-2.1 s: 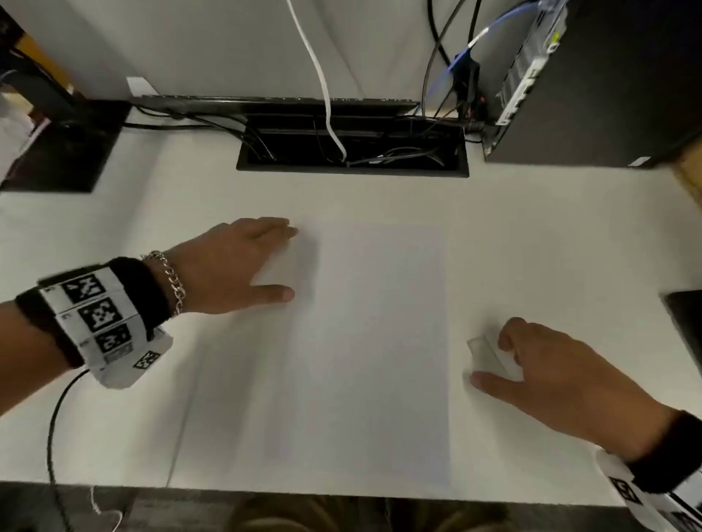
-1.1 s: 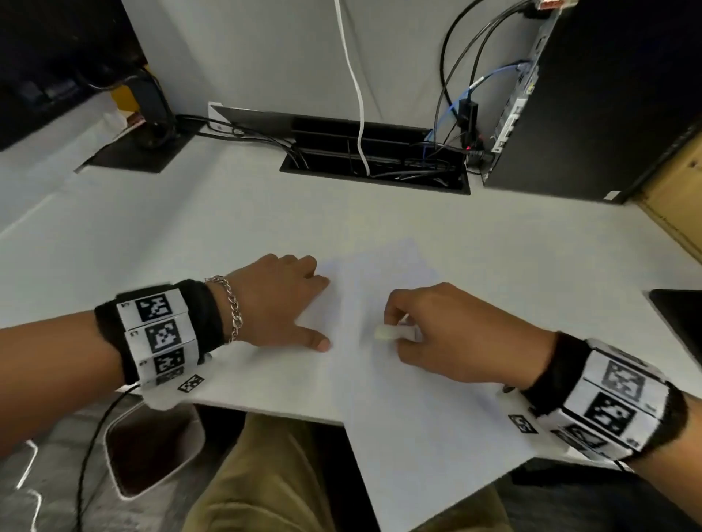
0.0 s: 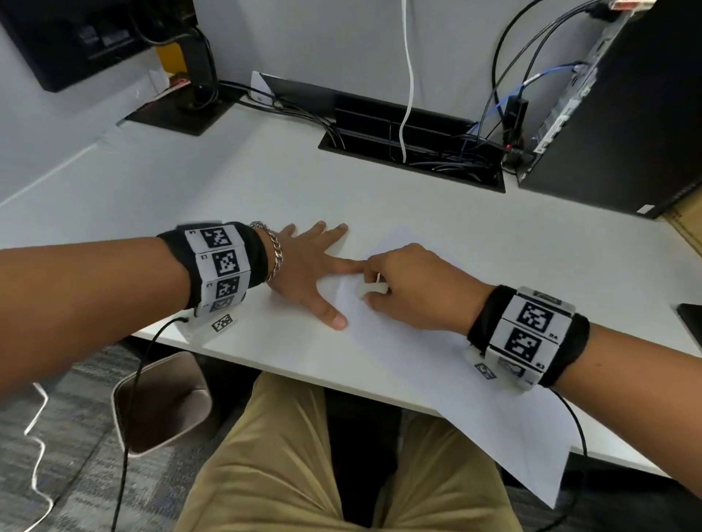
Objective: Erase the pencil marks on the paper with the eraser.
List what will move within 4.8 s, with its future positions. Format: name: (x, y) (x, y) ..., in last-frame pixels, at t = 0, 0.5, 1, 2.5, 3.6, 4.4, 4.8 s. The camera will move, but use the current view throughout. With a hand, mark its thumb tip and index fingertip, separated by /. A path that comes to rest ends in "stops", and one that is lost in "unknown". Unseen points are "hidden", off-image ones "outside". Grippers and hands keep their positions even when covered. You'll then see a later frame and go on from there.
white sheet of paper: (450, 353) (451, 352) (451, 352) (450, 373) (443, 372) (442, 379) (441, 382)
small white eraser: (376, 289) (370, 294) (369, 286) (411, 289) (368, 267) (358, 279) (385, 258)
left hand: (344, 326)/(370, 259) (344, 327)/(373, 263) (345, 326)/(370, 261) (346, 291)/(370, 251) (357, 325)/(363, 250) (357, 325)/(360, 255) (358, 323)/(369, 245)
right hand: (364, 293)/(368, 283) (362, 300)/(360, 284) (366, 294)/(372, 289) (406, 297)/(407, 293) (365, 273)/(361, 266) (357, 286)/(353, 277) (381, 269)/(377, 262)

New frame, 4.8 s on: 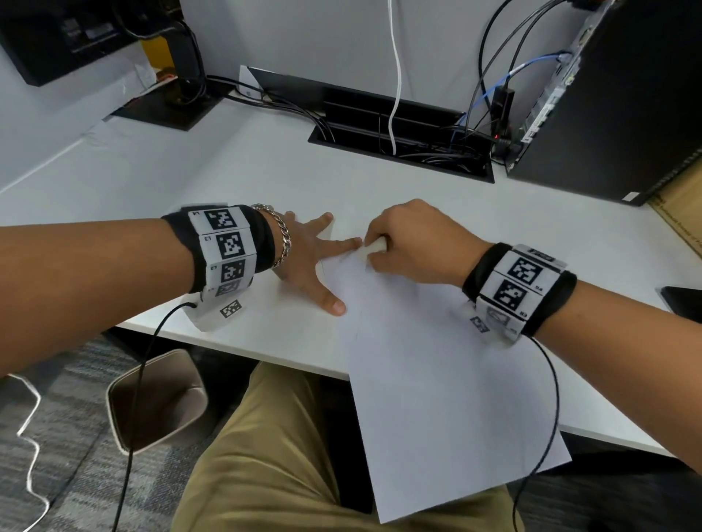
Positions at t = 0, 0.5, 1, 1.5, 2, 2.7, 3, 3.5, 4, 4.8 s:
white sheet of paper: (431, 365) (401, 355) (399, 356) (399, 356) (398, 354) (398, 355) (398, 355) (401, 355) (443, 339) (443, 300)
small white eraser: (375, 247) (399, 279) (353, 248) (350, 254) (349, 257) (351, 258) (351, 268) (373, 255) (411, 285) (410, 294)
left hand: (349, 311)/(359, 235) (341, 303)/(341, 236) (342, 304)/(346, 233) (342, 305)/(348, 236) (344, 306)/(349, 237) (342, 306)/(348, 237) (342, 306)/(347, 239) (343, 304)/(343, 232) (357, 315)/(319, 283) (367, 328)/(407, 272)
right hand: (371, 258)/(368, 251) (393, 282)/(397, 278) (347, 255)/(349, 252) (349, 261)/(345, 257) (350, 265)/(343, 259) (352, 266)/(343, 262) (356, 271)/(347, 274) (367, 263)/(363, 254) (404, 288)/(406, 288) (407, 302)/(399, 289)

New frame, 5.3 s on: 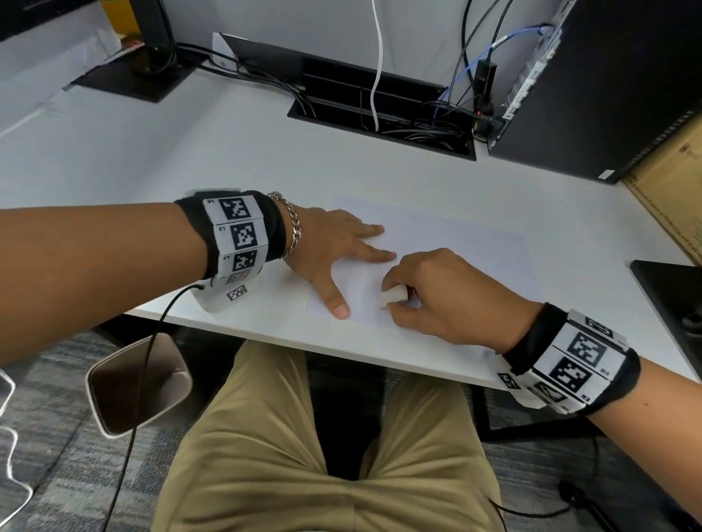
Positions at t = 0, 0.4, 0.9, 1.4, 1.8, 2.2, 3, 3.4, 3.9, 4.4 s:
white sheet of paper: (426, 276) (426, 280) (426, 280) (426, 280) (426, 279) (449, 352) stops
small white eraser: (394, 295) (391, 300) (397, 289) (389, 302) (404, 273) (416, 305) (394, 287) (390, 294) (392, 295) (415, 278)
left hand: (347, 314)/(391, 252) (346, 314)/(392, 249) (345, 315)/(391, 250) (345, 316)/(392, 249) (343, 314)/(391, 249) (346, 301)/(380, 238) (354, 314)/(389, 248) stops
right hand: (391, 305)/(384, 292) (387, 311)/(381, 296) (393, 298)/(397, 294) (385, 308)/(390, 301) (400, 285)/(394, 268) (410, 315)/(406, 302) (393, 294)/(391, 285) (392, 302)/(402, 302) (391, 301)/(391, 295) (414, 287)/(404, 276)

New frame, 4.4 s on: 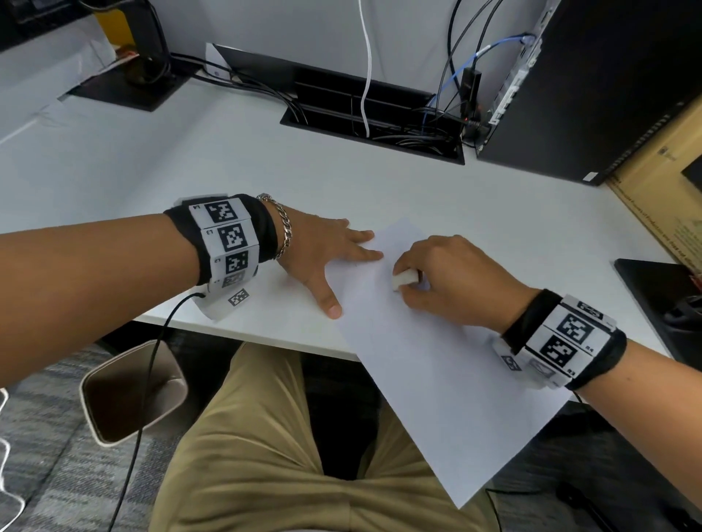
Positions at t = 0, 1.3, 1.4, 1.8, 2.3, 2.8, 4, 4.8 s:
white sheet of paper: (439, 349) (428, 368) (427, 368) (390, 359) (392, 351) (390, 352) (386, 353) (354, 348)
small white eraser: (405, 279) (387, 281) (387, 282) (401, 289) (410, 269) (399, 275) (418, 262) (397, 266)
left hand: (338, 313)/(379, 249) (351, 327)/(389, 253) (351, 327)/(388, 251) (348, 303)/(383, 229) (363, 324)/(387, 243) (362, 326)/(386, 244) (359, 326)/(388, 246) (366, 337)/(383, 244)
right hand: (404, 287)/(394, 277) (384, 289)/(379, 282) (383, 289)/(380, 282) (399, 296)/(393, 288) (407, 276)/(401, 263) (396, 280)/(392, 270) (413, 268)/(407, 255) (395, 275)/(386, 260)

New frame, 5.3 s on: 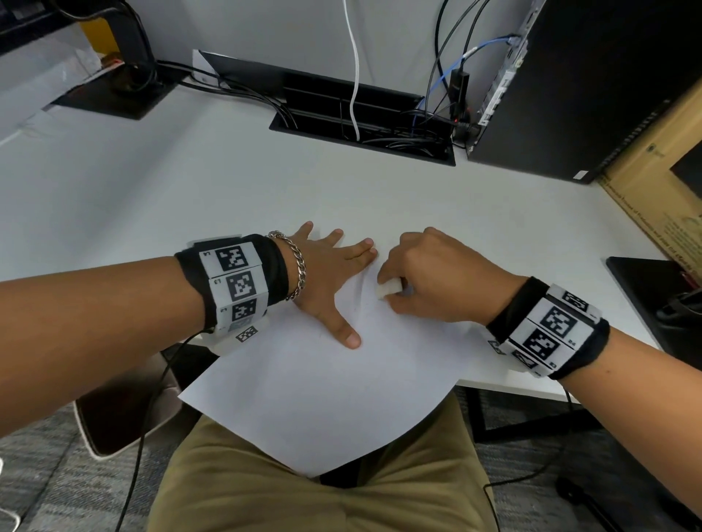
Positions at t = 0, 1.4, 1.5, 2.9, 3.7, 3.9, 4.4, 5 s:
white sheet of paper: (344, 356) (408, 362) (408, 361) (405, 368) stops
small white eraser: (389, 287) (423, 284) (422, 277) (379, 278) (391, 260) (380, 281) (385, 277) (379, 287)
left hand: (359, 343)/(372, 248) (356, 325)/(350, 242) (354, 329)/(369, 239) (348, 332)/(371, 247) stops
right hand: (388, 294)/(382, 286) (419, 292)/(412, 283) (417, 286)/(412, 279) (379, 283)/(374, 274) (384, 270)/(377, 256) (380, 289)/(370, 273) (380, 283)/(374, 271) (378, 291)/(375, 287)

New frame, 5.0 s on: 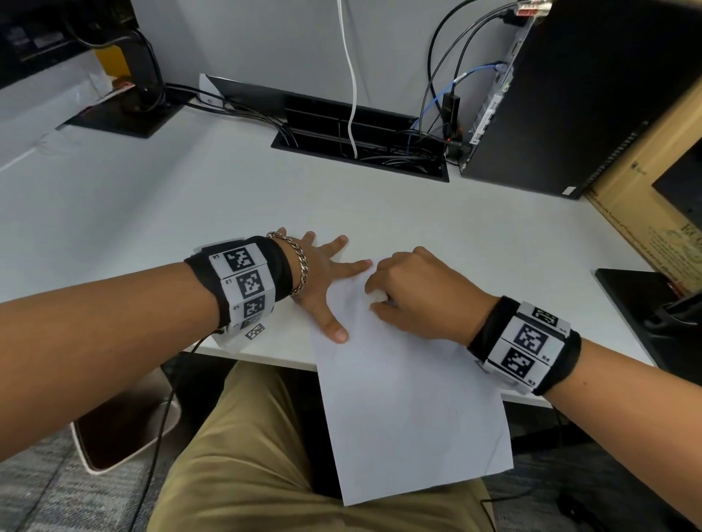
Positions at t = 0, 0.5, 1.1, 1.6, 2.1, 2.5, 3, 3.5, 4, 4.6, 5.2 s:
white sheet of paper: (401, 374) (406, 370) (410, 342) (408, 343) (408, 343) (407, 343) (407, 343) (411, 332) stops
small white eraser: (376, 297) (408, 305) (409, 299) (374, 287) (372, 300) (370, 301) (373, 296) (392, 292) (372, 270) (375, 274) (376, 281)
left hand: (346, 343)/(368, 260) (348, 341)/(362, 257) (366, 340)/(351, 250) (364, 346)/(353, 252) (364, 347)/(353, 254) (365, 346)/(352, 253) (364, 348)/(353, 253) (369, 339)/(347, 257) (365, 339)/(349, 248) stops
right hand: (375, 301)/(372, 298) (401, 312)/(405, 311) (404, 306)/(398, 297) (369, 297)/(370, 291) (368, 308)/(374, 304) (370, 306)/(384, 307) (369, 305)/(368, 299) (385, 302)/(381, 294) (366, 278)/(363, 268) (368, 282)/(363, 272) (369, 290)/(370, 285)

